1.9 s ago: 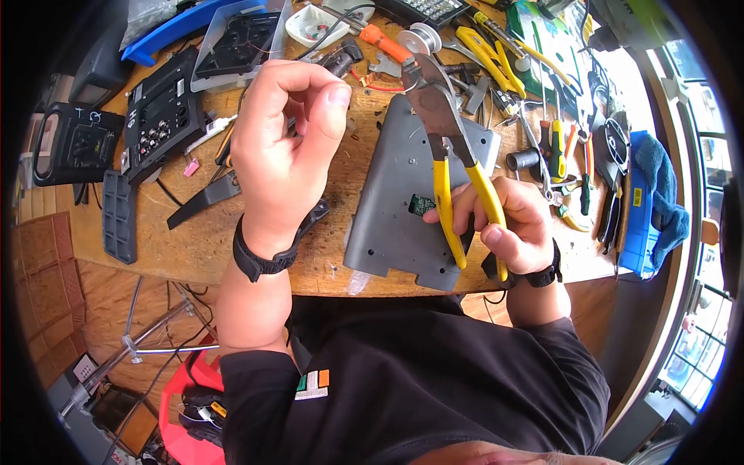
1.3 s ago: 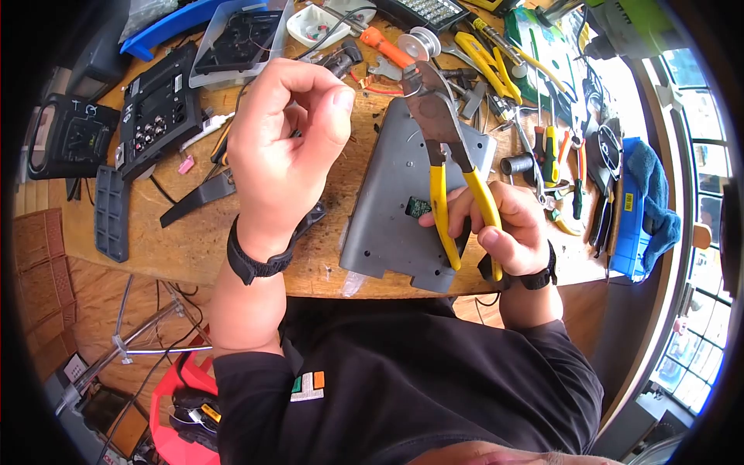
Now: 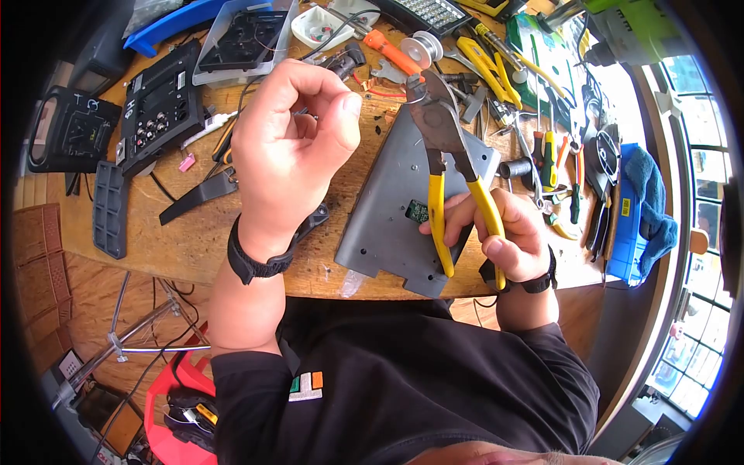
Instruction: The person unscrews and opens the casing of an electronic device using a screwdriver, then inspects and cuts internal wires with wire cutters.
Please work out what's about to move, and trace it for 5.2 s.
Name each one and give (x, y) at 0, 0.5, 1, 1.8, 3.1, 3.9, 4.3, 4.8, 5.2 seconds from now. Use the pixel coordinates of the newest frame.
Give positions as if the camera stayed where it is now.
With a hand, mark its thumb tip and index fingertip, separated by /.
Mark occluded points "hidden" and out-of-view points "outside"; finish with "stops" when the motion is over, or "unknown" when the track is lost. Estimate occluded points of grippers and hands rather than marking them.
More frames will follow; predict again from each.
left hand: (355, 98)/(347, 92) (357, 107)/(349, 99) (361, 107)/(349, 101) (357, 105)/(349, 100) (371, 122)/(355, 102) (385, 135)/(372, 129) (394, 129)/(373, 129) (392, 127)/(377, 124) (399, 131)/(381, 126)
right hand: (489, 245)/(477, 236) (487, 248)/(475, 237) (483, 251)/(469, 235) (481, 251)/(457, 227) (481, 255)/(455, 227) (484, 253)/(466, 233) (482, 255)/(462, 235) (483, 255)/(459, 233) (484, 255)/(457, 229)

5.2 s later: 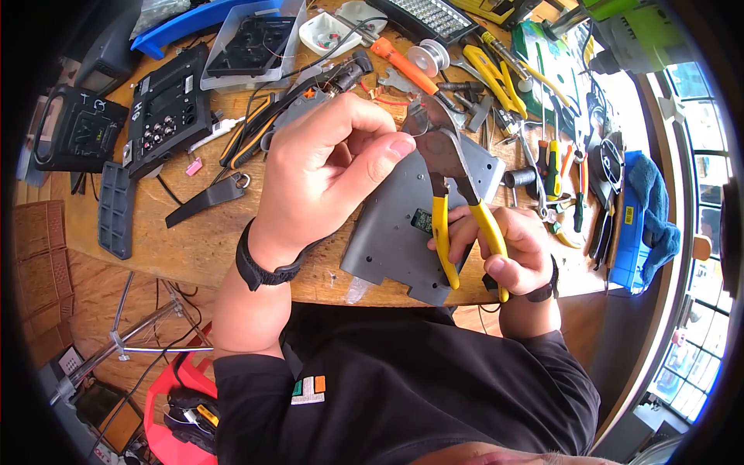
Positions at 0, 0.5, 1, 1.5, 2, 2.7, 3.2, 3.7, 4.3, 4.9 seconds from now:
yellow-handled cable cutters: (453, 183) (453, 183) (454, 183) (455, 183) (461, 186) (456, 181) (453, 174) (463, 177) (465, 169) (458, 168)
thin silver wire: (422, 134) (421, 135) (421, 136) (423, 138) (422, 134) (421, 133) (418, 131) hidden hidden (401, 117)
left hand: (406, 143)/(388, 137) (407, 147)/(388, 142) (406, 149)/(388, 142) (393, 152)/(380, 144) (402, 145)/(389, 142) (399, 149)/(386, 144) (398, 149)/(389, 145) (406, 155)/(392, 151) (401, 149)/(391, 153) (381, 140)/(372, 152)

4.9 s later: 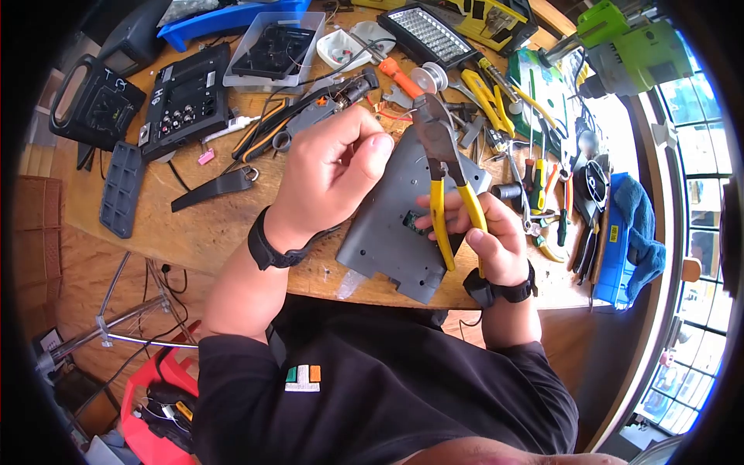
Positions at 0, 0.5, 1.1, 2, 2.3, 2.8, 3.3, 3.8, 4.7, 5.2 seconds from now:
yellow-handled cable cutters: (448, 172) (445, 173) (445, 178) (529, 145) (532, 147) (526, 145) (518, 147) (516, 146) (513, 148) (475, 162)
thin silver wire: (402, 124) (400, 123) (398, 125) hidden hidden (294, 182) (286, 192) (285, 199) (285, 199) hidden
left hand: (384, 141)/(376, 152) (386, 144)/(370, 157) (387, 145)/(371, 158) (387, 126)/(376, 128) (377, 121)/(372, 114) (300, 206)/(296, 196) (293, 223)/(292, 215) (255, 211)/(249, 194) (273, 165)/(272, 156) (371, 101)/(374, 90)
right hand: (468, 232)/(458, 228) (467, 232)/(455, 230) (478, 235)/(462, 234) (526, 207)/(507, 198) (528, 206)/(509, 196) (523, 204)/(504, 193) (519, 204)/(498, 194) (518, 204)/(497, 198) (514, 209)/(496, 201) (510, 228)/(465, 198)

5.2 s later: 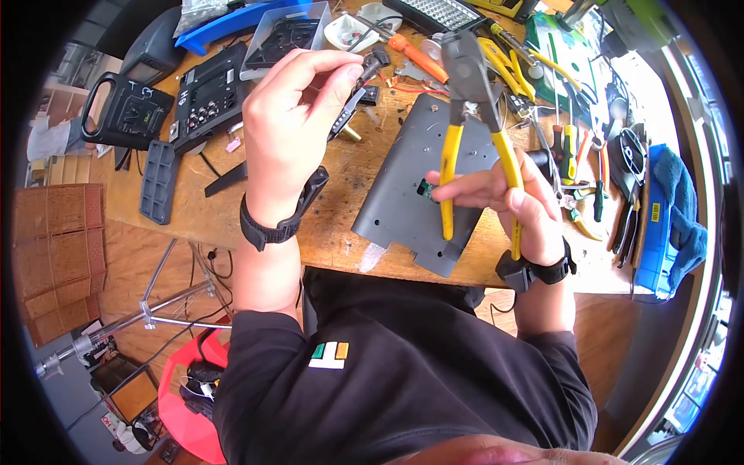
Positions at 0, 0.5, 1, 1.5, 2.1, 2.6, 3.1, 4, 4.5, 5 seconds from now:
yellow-handled cable cutters: (474, 119) (441, 147) (433, 145) (432, 148) (430, 151) (437, 144) stops
short thin wire piece: hidden hidden (371, 80) (378, 82) (379, 86) (391, 92) (397, 102) (397, 106) (402, 107) (408, 115)
left hand: (354, 71)/(356, 60) (349, 75)/(342, 66) (353, 89)/(354, 67) (361, 90)/(361, 73) (364, 92)/(365, 76) (368, 103)/(371, 90) (381, 113)/(386, 102) (380, 117)/(387, 102) (388, 120)/(392, 106) (393, 130)/(397, 117)
right hand: (518, 187)/(472, 160) (500, 202)/(485, 211) (486, 195)/(471, 205) (486, 197)/(471, 208) (483, 202)/(470, 210) (489, 197)/(466, 200) (491, 199)/(469, 200) (492, 205)/(469, 203) (490, 204)/(479, 207) unknown

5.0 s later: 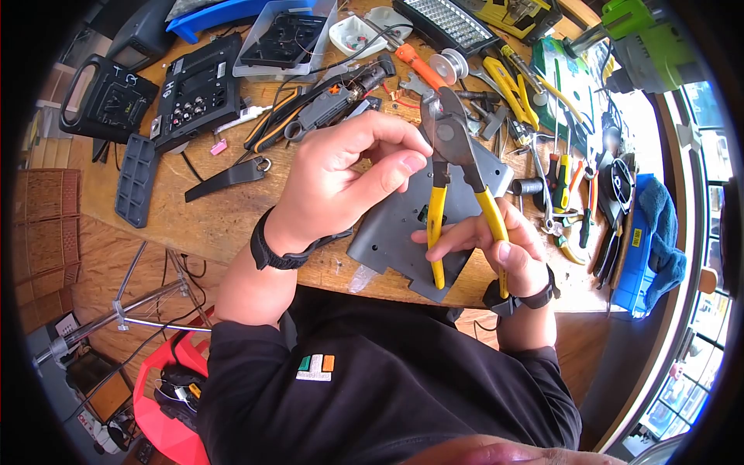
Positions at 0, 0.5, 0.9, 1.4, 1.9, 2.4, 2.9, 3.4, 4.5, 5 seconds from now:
yellow-handled cable cutters: (455, 178) (456, 177) (457, 176) (467, 173) (476, 164) (458, 178) (472, 169) (501, 154) (651, 173) (604, 176)
short thin wire piece: (429, 148) (428, 146) (426, 144) (421, 145) (390, 109) (389, 100) (390, 94) hidden hidden hidden
left hand: (412, 162)/(417, 148) (410, 158)/(416, 147) (406, 157)/(412, 145) (403, 153)/(407, 139) (374, 118)/(383, 104) (376, 113)/(376, 91) (369, 108)/(381, 83) (379, 114)/(395, 75) (375, 118)/(393, 104) (397, 129)/(414, 113)

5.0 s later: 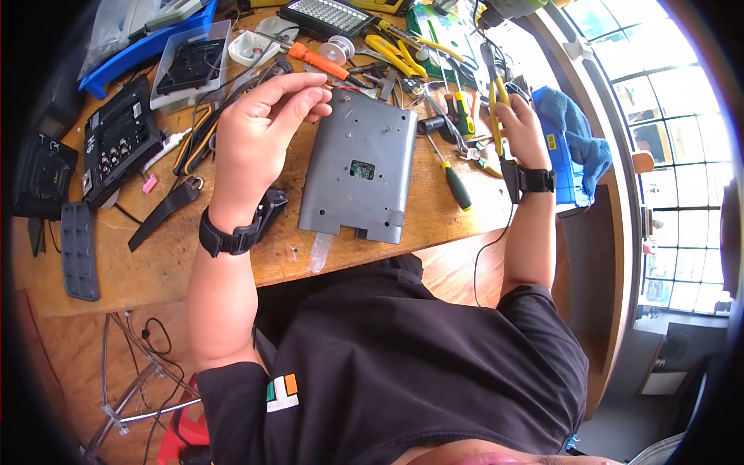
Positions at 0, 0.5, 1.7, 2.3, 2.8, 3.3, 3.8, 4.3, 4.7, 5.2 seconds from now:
short thin wire piece: hidden hidden hidden (422, 63) (398, 61) (405, 68) hidden hidden hidden hidden
left hand: (314, 92)/(323, 78) (327, 104)/(331, 85) (338, 110)/(326, 104) (399, 68)/(399, 46) (378, 67)/(374, 49) (384, 73)/(380, 56) (376, 66)/(385, 50) (345, 90)/(346, 79) (324, 99)/(323, 92) (326, 94)/(315, 91)
right hand: (497, 103)/(497, 112) (490, 108)/(498, 112) (412, 93)/(398, 64) (434, 70)/(436, 56) (413, 66)/(415, 43) (415, 75)/(422, 63) (425, 57)/(431, 49) (399, 79)/(402, 74) (372, 92)/(378, 90) (368, 92)/(373, 91)

